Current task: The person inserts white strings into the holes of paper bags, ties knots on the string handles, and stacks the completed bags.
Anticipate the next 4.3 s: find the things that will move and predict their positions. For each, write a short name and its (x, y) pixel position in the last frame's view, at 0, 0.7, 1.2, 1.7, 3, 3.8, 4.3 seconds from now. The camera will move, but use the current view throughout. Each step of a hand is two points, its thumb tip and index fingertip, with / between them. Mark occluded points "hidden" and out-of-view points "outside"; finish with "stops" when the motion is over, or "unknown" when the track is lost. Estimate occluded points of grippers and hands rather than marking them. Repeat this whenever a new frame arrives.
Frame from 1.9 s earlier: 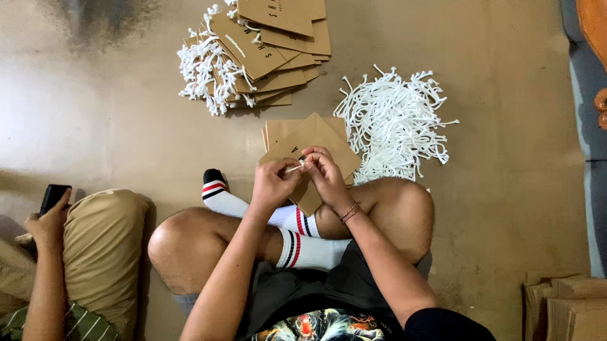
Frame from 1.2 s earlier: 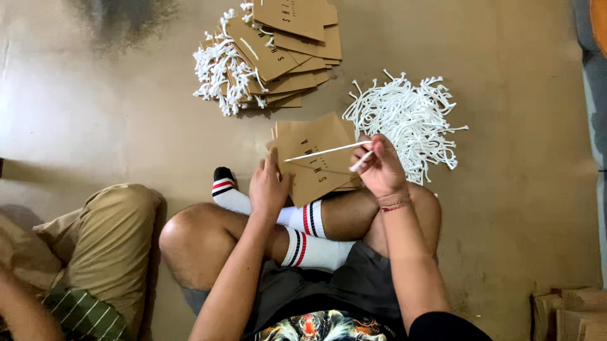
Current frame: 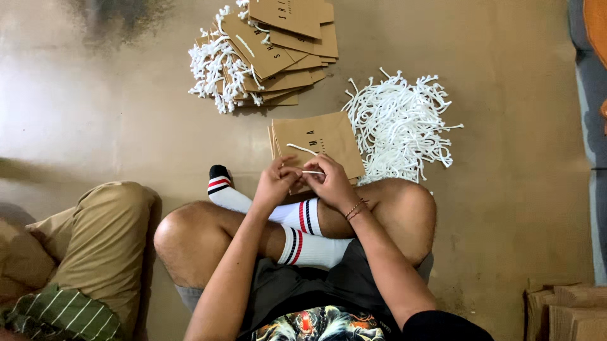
white string: (314, 153) (319, 154) (318, 155) (311, 157) (300, 168) stops
left hand: (299, 175)/(296, 156) (284, 171)/(284, 166) (287, 170)/(288, 167) (297, 175)/(293, 176) (304, 176)/(305, 171) (306, 174)/(307, 168) (306, 171)/(302, 170)
right hand: (302, 177)/(303, 169) (300, 173)/(300, 171) (293, 177)/(297, 174) (301, 178)/(297, 174) (304, 176)/(299, 166) (310, 168)/(308, 167) (311, 164)/(311, 167)

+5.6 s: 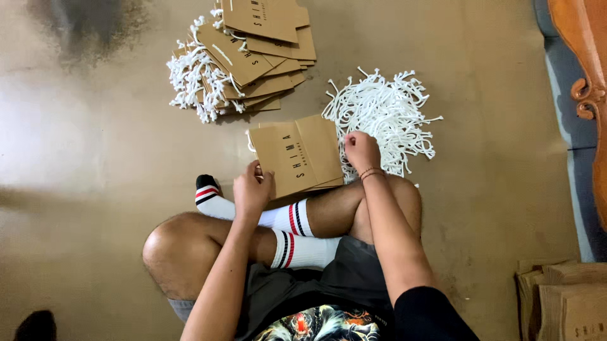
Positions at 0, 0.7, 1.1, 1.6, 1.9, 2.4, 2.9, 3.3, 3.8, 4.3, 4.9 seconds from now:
brown SHIMA paper bag: (297, 156) (300, 157) (300, 157) (306, 160) (311, 161) (315, 159) (315, 161) (310, 159) (307, 160) stops
white string: (249, 142) (252, 143) (252, 143) (252, 147) (253, 153) (254, 155) (254, 156) (253, 158) (253, 162) hidden hidden
white string: (351, 141) (309, 170) (308, 171) (334, 164) (336, 163) (331, 170) (330, 172) (284, 159) (288, 166) (290, 158) (293, 155)
left hand: (272, 173)/(262, 164) (296, 172)/(293, 166) (287, 173)/(277, 160) (274, 171)/(272, 159) (285, 176)/(280, 155) (282, 167)/(282, 159) (280, 168)/(276, 173) (275, 160)/(278, 157) (284, 175)/(285, 163) (290, 169)/(292, 164) (286, 166)/(288, 164)
right hand: (346, 140)/(345, 141) (296, 173)/(294, 163) (289, 173)/(288, 170) (289, 158)/(289, 156) (288, 158)/(288, 157) (288, 168)/(287, 170) (290, 170)/(284, 163) (280, 174)/(277, 155) (290, 168)/(288, 165) (292, 163)/(286, 156) (291, 161)/(290, 160)

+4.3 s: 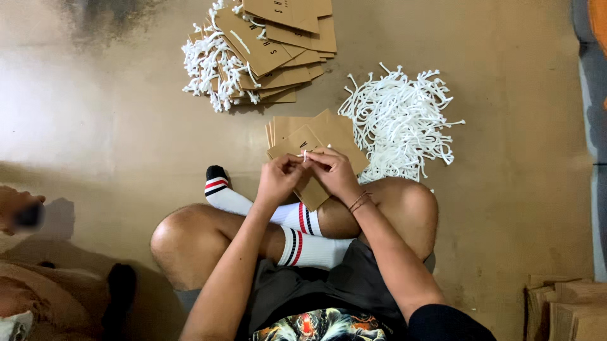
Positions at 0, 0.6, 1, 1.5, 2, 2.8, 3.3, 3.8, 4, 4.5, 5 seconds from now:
brown SHIMA paper bag: (318, 157) (320, 156) (321, 156) (311, 157) (304, 155) (326, 155) (326, 155) (327, 152) (328, 153) (326, 151) (323, 147)
white string: (304, 156) (308, 153) (303, 160) (296, 159) (333, 142) (314, 149) (314, 150) (320, 150) (320, 151) (313, 153) (309, 151)
left hand: (304, 167)/(306, 163) (299, 164)/(301, 162) (305, 166)/(306, 161) (301, 164)/(298, 160) (280, 169)/(261, 149) (308, 171)/(307, 164) (298, 173)/(291, 160) (290, 173)/(291, 168) (296, 176)/(297, 171) stops
right hand: (306, 162)/(301, 154) (306, 160)/(305, 159) (310, 160)/(308, 160) (309, 154)/(305, 149) (396, 127)/(395, 122) (309, 173)/(307, 160) (303, 172)/(301, 169) (305, 173)/(307, 173) (304, 173)/(304, 172) (304, 180)/(302, 178) (307, 178)/(296, 164)

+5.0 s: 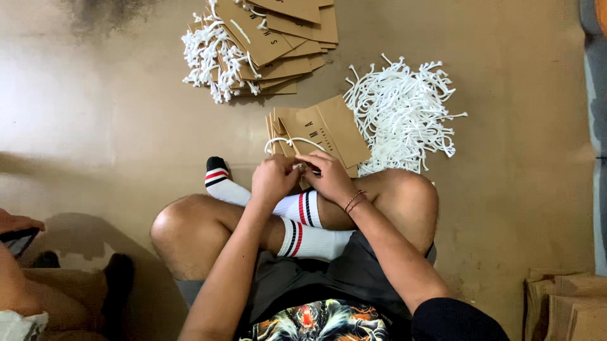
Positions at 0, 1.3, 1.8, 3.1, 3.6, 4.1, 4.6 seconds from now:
brown SHIMA paper bag: (323, 139) (323, 139) (323, 138) (321, 142) (322, 153) (332, 154) (330, 151)
white string: (309, 143) (299, 155) (302, 151) (287, 168) (292, 186) (305, 194) (302, 188)
left hand: (299, 171)/(296, 166) (304, 165)/(303, 163) (301, 160)/(301, 156) (282, 156)/(277, 146) (285, 154)/(281, 152) (299, 170)/(296, 173) (293, 169)/(290, 175)
right hand: (307, 170)/(296, 156) (305, 165)/(302, 164) (305, 157)/(303, 151) (299, 169)/(303, 160) (300, 178)/(294, 170) (301, 170)/(300, 169) (308, 178)/(308, 182)

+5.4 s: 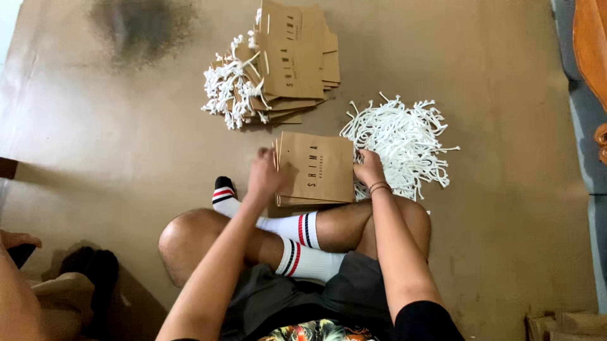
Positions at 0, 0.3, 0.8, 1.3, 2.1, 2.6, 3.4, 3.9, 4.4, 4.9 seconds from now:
brown SHIMA paper bag: (317, 167) (317, 168) (315, 176) (318, 178) (324, 177) (323, 176) (328, 177) stops
white string: hidden hidden (370, 150) (402, 159) (345, 179) (348, 180) (342, 180) (340, 179) (340, 179) (287, 170)
left hand: (284, 164)/(275, 150) (290, 183)/(278, 164) (285, 196)/(276, 182) (290, 198)/(280, 187) (311, 186)/(307, 177) (299, 185)/(293, 174) (291, 183)/(286, 170) (291, 177)/(294, 173) (291, 179)/(292, 178) (263, 163)/(265, 162)
right hand: (353, 162)/(352, 154) (363, 163)/(360, 163) (370, 149)/(370, 147) (395, 151)/(395, 150) (307, 187)/(301, 179) (304, 187)/(302, 183) (299, 173)/(301, 175) (294, 177)/(296, 177) (301, 182)/(294, 176) (299, 181)/(296, 179)

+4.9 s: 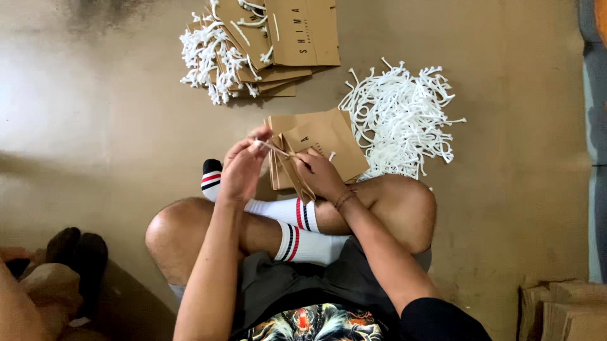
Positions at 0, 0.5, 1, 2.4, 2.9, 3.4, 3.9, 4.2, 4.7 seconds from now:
brown SHIMA paper bag: (324, 153) (319, 155) (314, 157) (309, 158) (312, 154) (322, 155) stops
white string: (282, 152) (298, 158) (296, 156) (295, 159) (329, 142) (319, 152) (307, 150) (321, 151) (308, 156)
left hand: (255, 147)/(257, 146) (293, 166)/(294, 153) (299, 165)/(297, 163) (296, 164)/(297, 158) (283, 166)/(267, 150) (289, 155)/(294, 152) (310, 178)/(306, 162) (306, 172)/(307, 166) (298, 170)/(286, 160)
right hand: (295, 164)/(292, 161) (299, 162)/(299, 153) (297, 166)/(293, 157) (303, 152)/(300, 155) (379, 129)/(383, 126) (304, 172)/(303, 168) (309, 174)/(309, 171) (304, 180)/(301, 163) (300, 174)/(300, 170)

